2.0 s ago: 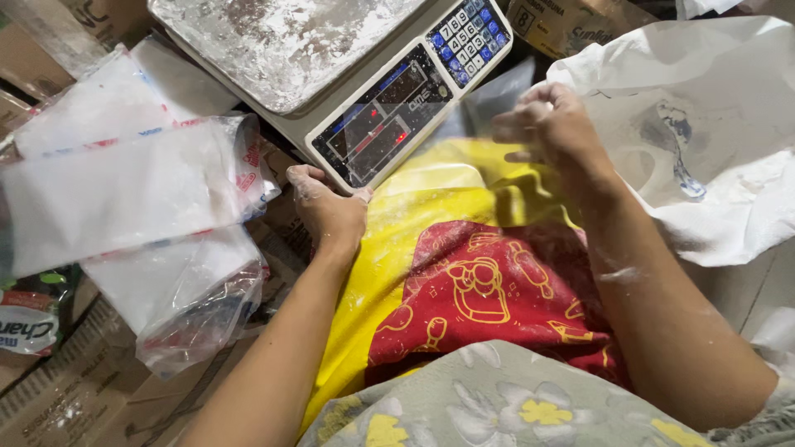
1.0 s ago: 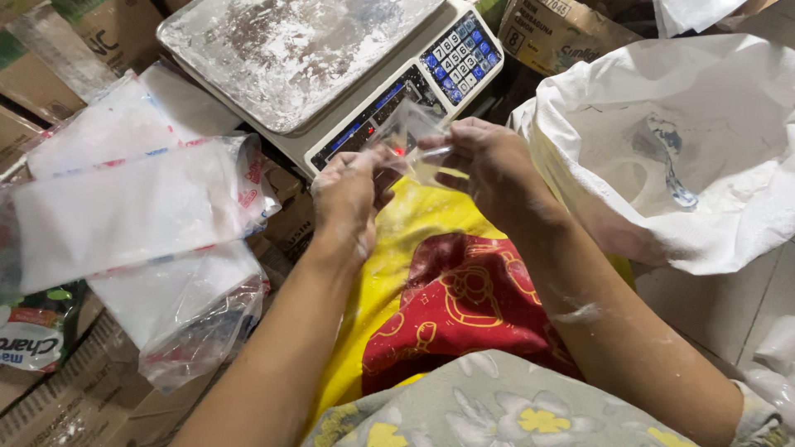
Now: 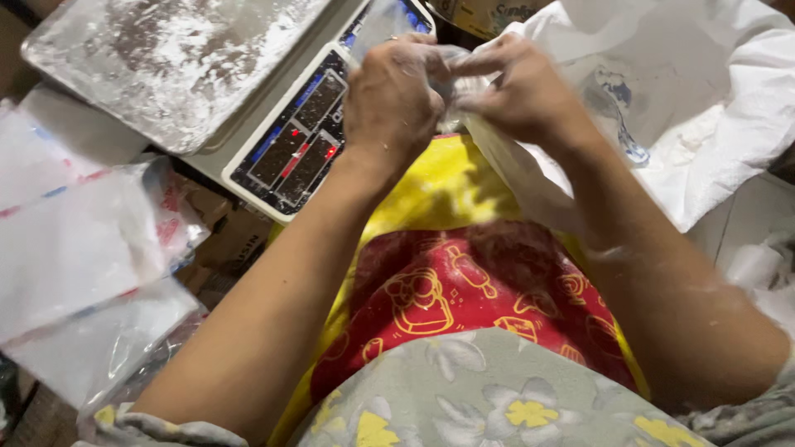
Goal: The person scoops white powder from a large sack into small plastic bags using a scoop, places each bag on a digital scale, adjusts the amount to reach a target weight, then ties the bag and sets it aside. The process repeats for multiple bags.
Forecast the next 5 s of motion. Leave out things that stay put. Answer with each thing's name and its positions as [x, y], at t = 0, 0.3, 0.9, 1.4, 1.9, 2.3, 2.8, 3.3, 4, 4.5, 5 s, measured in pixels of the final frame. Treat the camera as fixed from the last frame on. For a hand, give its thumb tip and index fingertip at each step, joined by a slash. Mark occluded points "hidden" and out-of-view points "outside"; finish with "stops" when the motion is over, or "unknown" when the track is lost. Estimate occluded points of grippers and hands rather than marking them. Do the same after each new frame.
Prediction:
small clear plastic bag: [404, 31] [404, 30] [422, 36] [426, 47] [421, 53] [418, 60] [427, 50] [432, 56] [543, 6] [600, 121] [601, 121]
large translucent white scoop: [569, 144] [569, 144] [569, 144] [569, 98] [567, 124] [548, 105] [568, 114] [626, 79] outside outside outside
left hand: [437, 83]/[453, 71] [449, 69]/[474, 32] [475, 69]/[488, 34] [472, 84]/[482, 52] [461, 84]/[479, 52] [459, 94]/[478, 69] [471, 91]/[492, 62] [515, 52]/[520, 19] [627, 41]/[619, 50] [629, 53]/[641, 48] [622, 62]/[650, 34]
right hand: [453, 97]/[443, 66] [561, 100]/[565, 86] [576, 149]/[582, 143] [548, 135]/[595, 68] [567, 125]/[563, 123] [532, 135]/[552, 120] [619, 107]/[598, 112] [694, 56]/[666, 62] outside outside outside

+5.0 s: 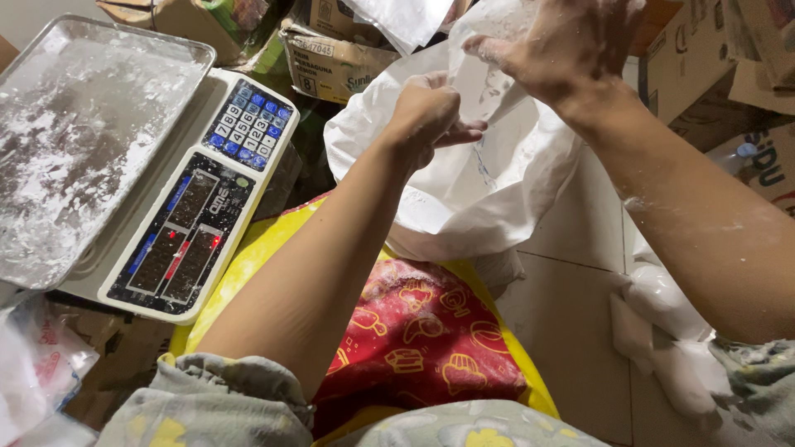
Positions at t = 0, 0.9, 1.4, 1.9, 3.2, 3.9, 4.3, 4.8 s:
small clear plastic bag: [456, 155] [452, 158] [450, 157] [440, 161] [417, 131] [241, 71] [63, 76] [82, 138]
large translucent white scoop: [492, 62] [480, 68] [476, 70] hidden hidden hidden hidden hidden
left hand: [450, 108]/[468, 81] [449, 115]/[472, 78] [447, 115]/[469, 70] [423, 123]/[430, 75] [386, 97]/[398, 37] outside outside outside
right hand: [486, 47]/outside [464, 43]/[507, 22] [461, 43]/[501, 22] unknown

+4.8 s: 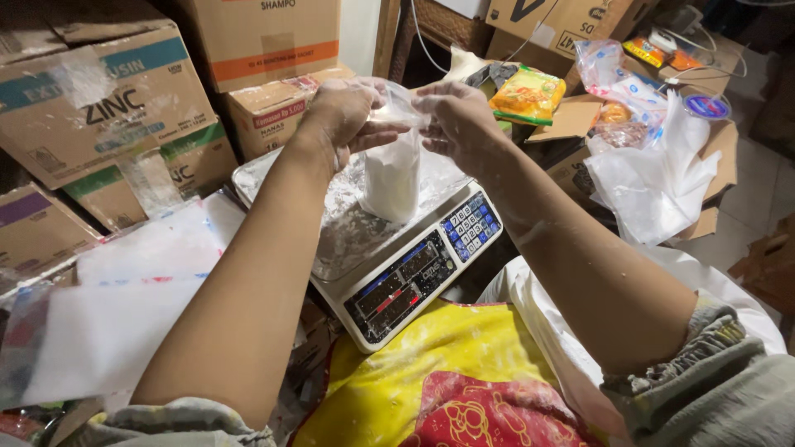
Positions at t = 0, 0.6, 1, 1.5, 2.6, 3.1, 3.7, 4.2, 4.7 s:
small clear plastic bag: [393, 168] [386, 145] stops
blue plastic spoon: [630, 310] [630, 310] [630, 310] [630, 310] [624, 298] [643, 287] [612, 289] [592, 221] [466, 82]
left hand: [377, 94]/[390, 91] [322, 101]/[334, 102] [323, 132]/[334, 135] [403, 180]/[416, 181] [579, 287]/[582, 288] [579, 287]/[581, 289] [574, 276]/[580, 277] [513, 230]/[515, 230] [394, 170]/[343, 130]
right hand: [418, 106]/[418, 99] [448, 153]/[451, 145] [441, 175]/[443, 169] [463, 203]/[461, 196] [620, 329]/[624, 331] [648, 306]/[644, 311] [661, 303]/[661, 319] [659, 236]/[663, 259] [534, 80]/[527, 79]

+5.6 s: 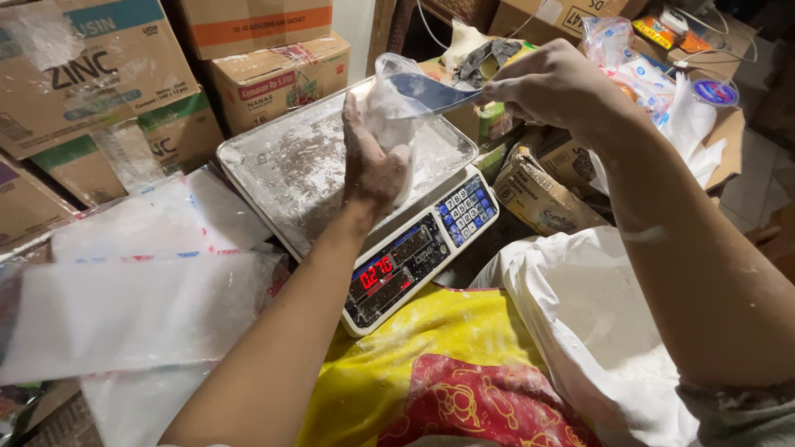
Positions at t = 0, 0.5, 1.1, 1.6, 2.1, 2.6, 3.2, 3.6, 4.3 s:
small clear plastic bag: [395, 124] [389, 137] [392, 134] [398, 145] [397, 138] [403, 124] stops
blue plastic spoon: [441, 96] [483, 77] [465, 76] [435, 118] [478, 83] [486, 89] [551, 169] [620, 263] hidden
left hand: [399, 153]/[347, 91] [335, 143]/[313, 108] [354, 138]/[343, 104] [382, 140]/[351, 93] [354, 138]/[338, 100] [338, 140]/[341, 115] [459, 191]/[460, 162] [512, 222]/[517, 191] [480, 202]/[483, 167]
right hand: [488, 90]/[485, 96] [553, 81]/[546, 89] [527, 79]/[522, 82] [472, 110]/[471, 113] [547, 89]/[533, 100] [553, 96]/[542, 106] [628, 185]/[614, 191] [681, 272]/[672, 270] [626, 236]/[623, 238]

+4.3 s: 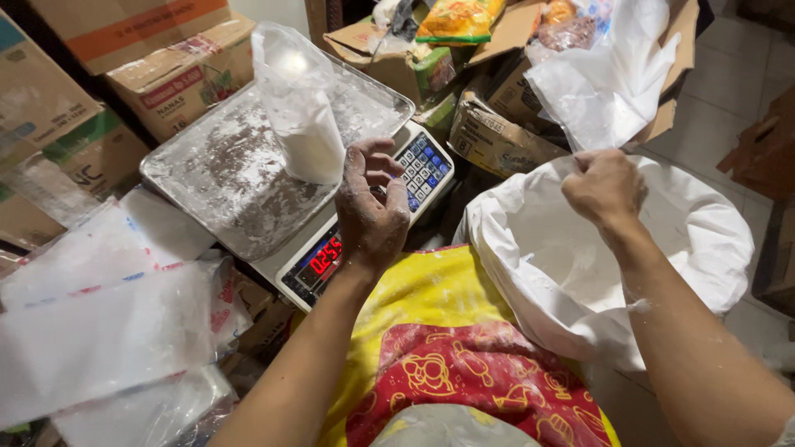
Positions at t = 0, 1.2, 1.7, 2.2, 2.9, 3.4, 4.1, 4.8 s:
small clear plastic bag: [302, 109] [294, 110] [289, 126] [299, 135] [322, 155] [325, 247] [489, 408] [353, 316]
left hand: [394, 182]/[389, 145] [239, 25]/[244, 24] [211, 31]/[225, 54] [322, 136]/[288, 86] [317, 71]/[335, 80] [364, 137]/[390, 143] [356, 390]/[405, 378] [402, 235]/[394, 261]
right hand: [576, 181]/[574, 183] [327, 30]/[319, 18] [306, 90]/[311, 56] [278, 70]/[280, 72] [317, 80]/[300, 69] [365, 99]/[343, 111] [480, 249]/[484, 248] [472, 263]/[465, 256]

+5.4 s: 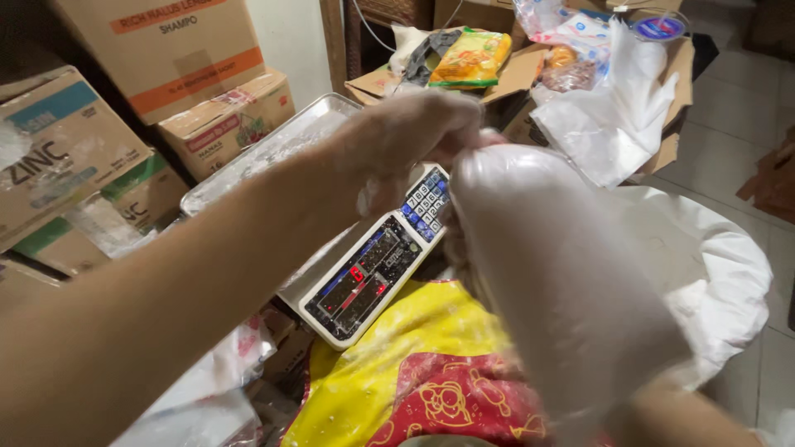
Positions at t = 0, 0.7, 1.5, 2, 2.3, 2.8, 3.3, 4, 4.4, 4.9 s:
small clear plastic bag: [565, 279] [414, 207] [389, 315] [373, 305] [348, 295] [345, 287] [347, 324] [348, 308] [346, 311] [350, 319]
left hand: [485, 137]/[490, 147] [393, 216]/[400, 216] [400, 262]/[403, 254] [354, 262]/[349, 255] [322, 270]/[321, 260] [304, 282]/[314, 272] [314, 273]/[281, 260] [339, 270]/[335, 260] [329, 269]/[331, 266] [320, 266]/[326, 250]
right hand: [508, 169]/[491, 173] [402, 248]/[413, 239] [422, 242]/[411, 253] [362, 240]/[364, 255] [342, 273]/[336, 260] [329, 281]/[331, 269] [333, 281]/[338, 279] [359, 270]/[352, 253] [355, 282]/[350, 267] [344, 279]/[354, 278]

